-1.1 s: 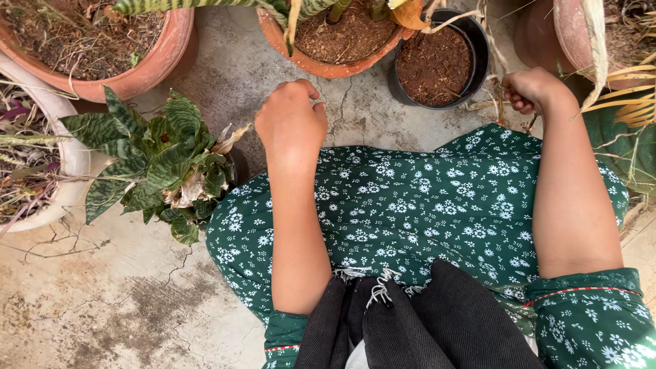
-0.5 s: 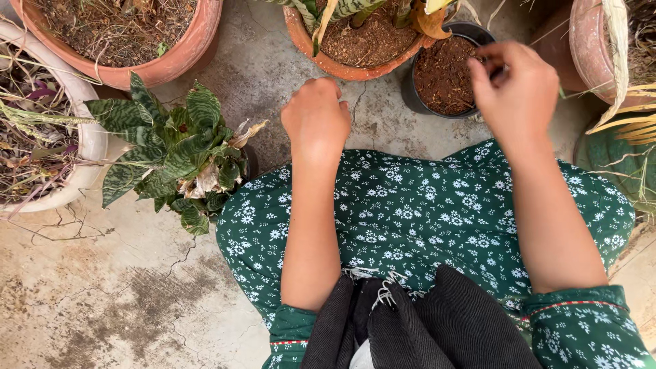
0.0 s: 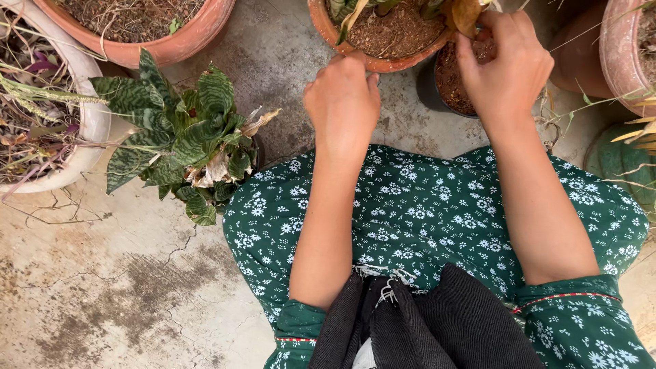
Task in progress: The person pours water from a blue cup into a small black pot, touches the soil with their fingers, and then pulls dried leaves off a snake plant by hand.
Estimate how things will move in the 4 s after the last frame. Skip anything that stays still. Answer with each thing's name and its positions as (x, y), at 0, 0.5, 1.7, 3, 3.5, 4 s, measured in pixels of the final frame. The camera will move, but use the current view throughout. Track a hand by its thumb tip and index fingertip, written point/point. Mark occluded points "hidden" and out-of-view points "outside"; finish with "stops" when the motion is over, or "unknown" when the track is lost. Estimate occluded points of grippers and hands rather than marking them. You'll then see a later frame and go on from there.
yellow-brown dried leaf: (465, 15) (472, 36) hidden hidden hidden hidden
left hand: (374, 79)/(361, 72) (375, 81)/(363, 74) (376, 77)/(371, 68) (387, 81)/(384, 62) (401, 81)/(399, 66) (391, 65)/(365, 83)
right hand: (468, 49)/(482, 31) (476, 71)/(493, 63) (536, 93)/(550, 93) (495, 90)/(500, 94) (502, 93)/(509, 89) (523, 93)/(525, 91)

